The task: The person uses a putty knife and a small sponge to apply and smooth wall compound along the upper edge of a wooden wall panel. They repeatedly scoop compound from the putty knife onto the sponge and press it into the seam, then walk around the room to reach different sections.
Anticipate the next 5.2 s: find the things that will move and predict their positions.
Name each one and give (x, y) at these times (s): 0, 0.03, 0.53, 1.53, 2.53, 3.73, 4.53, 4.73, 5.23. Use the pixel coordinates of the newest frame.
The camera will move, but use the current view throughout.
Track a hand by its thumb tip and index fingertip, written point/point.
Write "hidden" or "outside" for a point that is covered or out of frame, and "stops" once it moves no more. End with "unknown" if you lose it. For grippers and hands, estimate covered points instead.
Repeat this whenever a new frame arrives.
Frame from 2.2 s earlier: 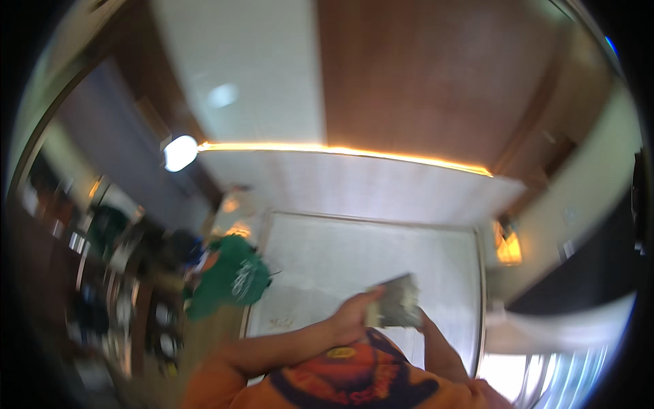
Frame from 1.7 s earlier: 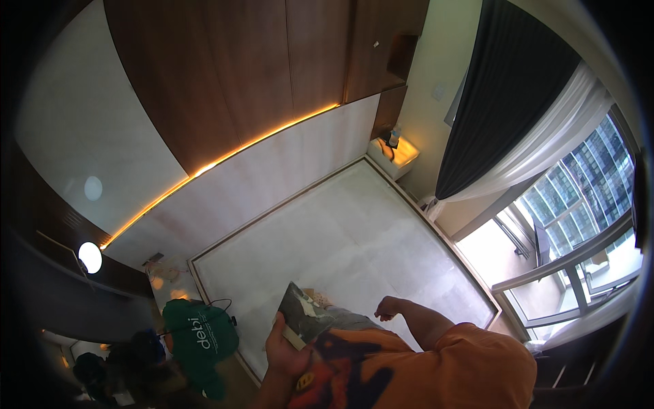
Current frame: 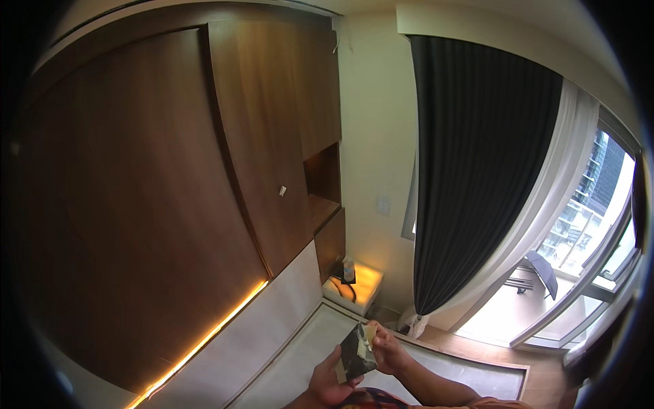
wide metal putty knife: (357, 353) (355, 348) (330, 280) (310, 203) (291, 121) (281, 141) (282, 142) (278, 145) hidden
small beige spreader: (370, 331) (368, 326) (365, 250) (339, 183) (319, 112) (333, 52) (341, 18) stops
left hand: (334, 349)/(354, 346) (332, 340)/(352, 337) (315, 273)/(328, 276) (299, 201)/(308, 198) (285, 121)/(290, 121) (276, 143)/(279, 142) (278, 144)/(282, 143) (274, 146)/(276, 147) (239, 186)/(234, 191)
right hand: (377, 343)/(368, 332) (374, 334)/(365, 323) (373, 248)/(364, 245) (344, 183)/(341, 182) (322, 118)/(317, 110) (336, 55)/(336, 52) (335, 19)/(337, 20) stops

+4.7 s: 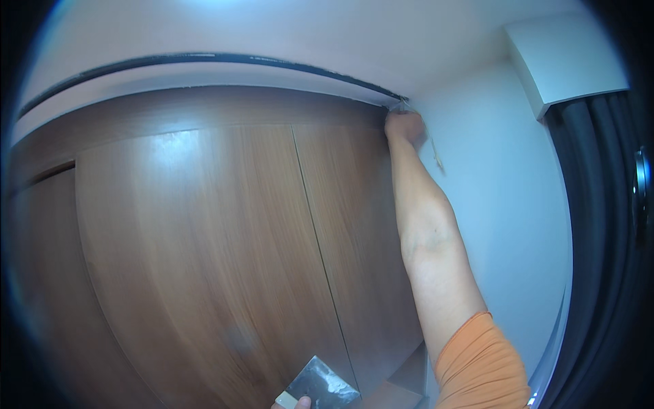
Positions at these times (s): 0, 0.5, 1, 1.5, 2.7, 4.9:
wide metal putty knife: (318, 390) hidden hidden hidden (278, 357) hidden
small beige spreader: (401, 108) (395, 106) (393, 105) (393, 104) (328, 344) (398, 106)
left hand: (306, 398)/(314, 390) outside outside outside (270, 363)/(280, 344) unknown
right hand: (397, 113)/(398, 117) (394, 107)/(394, 111) (387, 105)/(388, 110) (384, 106)/(387, 105) (355, 349)/(342, 347) (392, 106)/(393, 107)

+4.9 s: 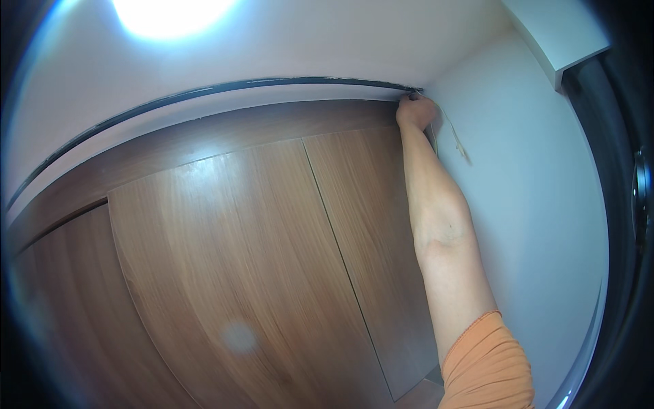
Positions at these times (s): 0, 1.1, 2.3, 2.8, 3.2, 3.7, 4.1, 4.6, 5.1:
wide metal putty knife: hidden outside (330, 364) (334, 367) (329, 366) (280, 359) (235, 392) hidden hidden
small beige spreader: (414, 96) (397, 99) (375, 331) (359, 338) (373, 349) (427, 140) (430, 105) (430, 97) (427, 93)
right hand: (407, 96)/(409, 98) (391, 101)/(398, 103) (393, 335)/(373, 335) (382, 346)/(363, 345) (395, 354)/(375, 354) (433, 150)/(427, 142) (429, 109)/(431, 110) (426, 96)/(428, 102) (425, 96)/(427, 97)

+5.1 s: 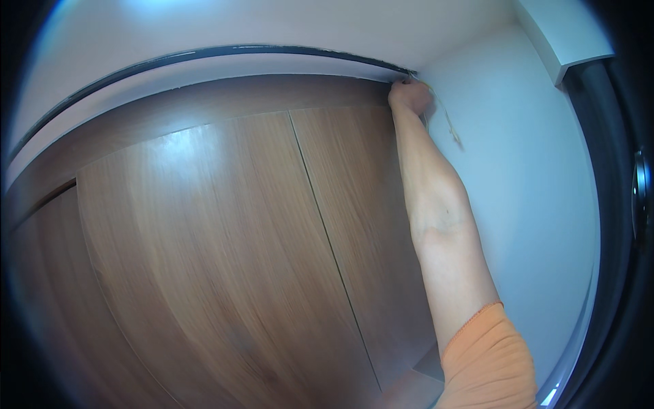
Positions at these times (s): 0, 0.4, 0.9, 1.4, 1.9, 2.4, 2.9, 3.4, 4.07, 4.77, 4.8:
wide metal putty knife: hidden hidden hidden hidden hidden hidden hidden (262, 399) (366, 372) outside outside
small beige spreader: (405, 80) (404, 78) (401, 78) (409, 86) (408, 82) (407, 82) (385, 80) (414, 271) (406, 359) outside outside
left hand: outside outside outside outside outside outside outside outside (357, 377)/(357, 363) outside outside
right hand: (402, 83)/(404, 84) (398, 78)/(400, 78) (393, 79)/(395, 79) (402, 90)/(406, 91) (401, 85)/(402, 86) (399, 84)/(402, 82) (383, 81)/(388, 82) (417, 280)/(417, 270) (406, 368)/(409, 355) outside outside

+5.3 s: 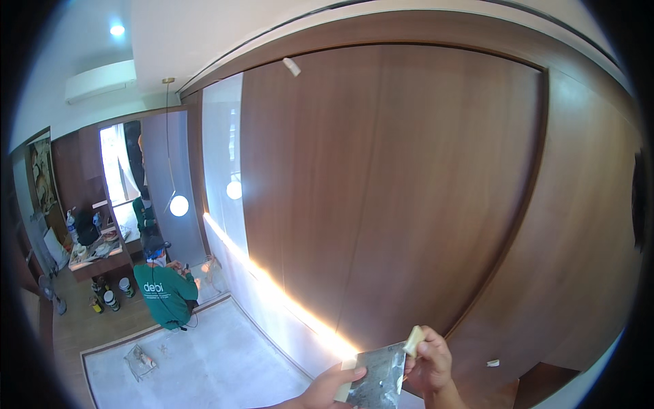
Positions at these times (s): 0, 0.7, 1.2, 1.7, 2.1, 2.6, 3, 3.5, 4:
wide metal putty knife: (375, 377) (260, 353) (263, 320) (273, 302) hidden hidden hidden hidden hidden
small beige spreader: (415, 340) (280, 341) (279, 277) (282, 270) (273, 291) hidden hidden hidden hidden
left hand: (359, 372)/(379, 364) (245, 351)/(253, 343) (249, 324)/(257, 332) (265, 317)/(260, 310) (263, 313)/(258, 308) (259, 309)/(255, 305) (258, 306)/(254, 302) (256, 293)/(254, 292) (230, 236)/(240, 238)
right hand: (426, 341)/(415, 340) (282, 336)/(282, 340) (284, 280)/(274, 279) (286, 276)/(280, 276) (279, 297)/(274, 294) (284, 291)/(279, 288) (285, 284)/(280, 281) (290, 276)/(285, 274) (293, 262)/(291, 261)

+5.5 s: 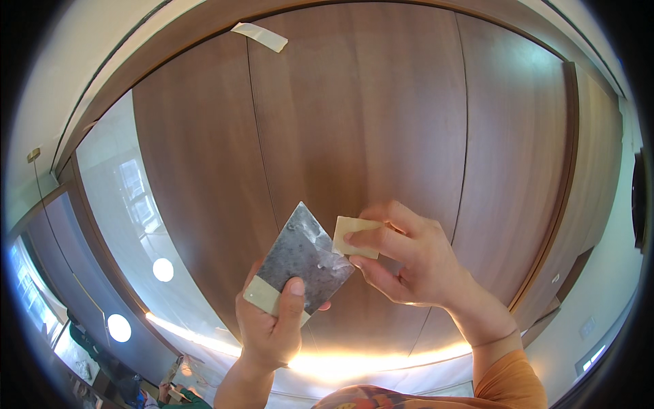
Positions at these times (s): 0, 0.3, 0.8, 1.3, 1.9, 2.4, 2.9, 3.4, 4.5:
wide metal putty knife: (299, 264) (298, 247) (284, 262) (260, 313) (223, 311) hidden hidden hidden (252, 289)
small beige spreader: (357, 237) (382, 232) (445, 22) outside outside outside outside outside (247, 262)
left hand: (298, 280)/(299, 261) (292, 261)/(291, 243) (277, 271)/(276, 259) (250, 316)/(241, 310) (222, 336)/(230, 346) (217, 335)/(223, 343) (218, 337)/(225, 342) (212, 334)/(223, 342) (236, 308)/(243, 290)
right hand: (358, 260)/(359, 244) (387, 247)/(390, 232) (449, 34)/(460, 36) outside outside outside outside outside (265, 276)/(243, 259)

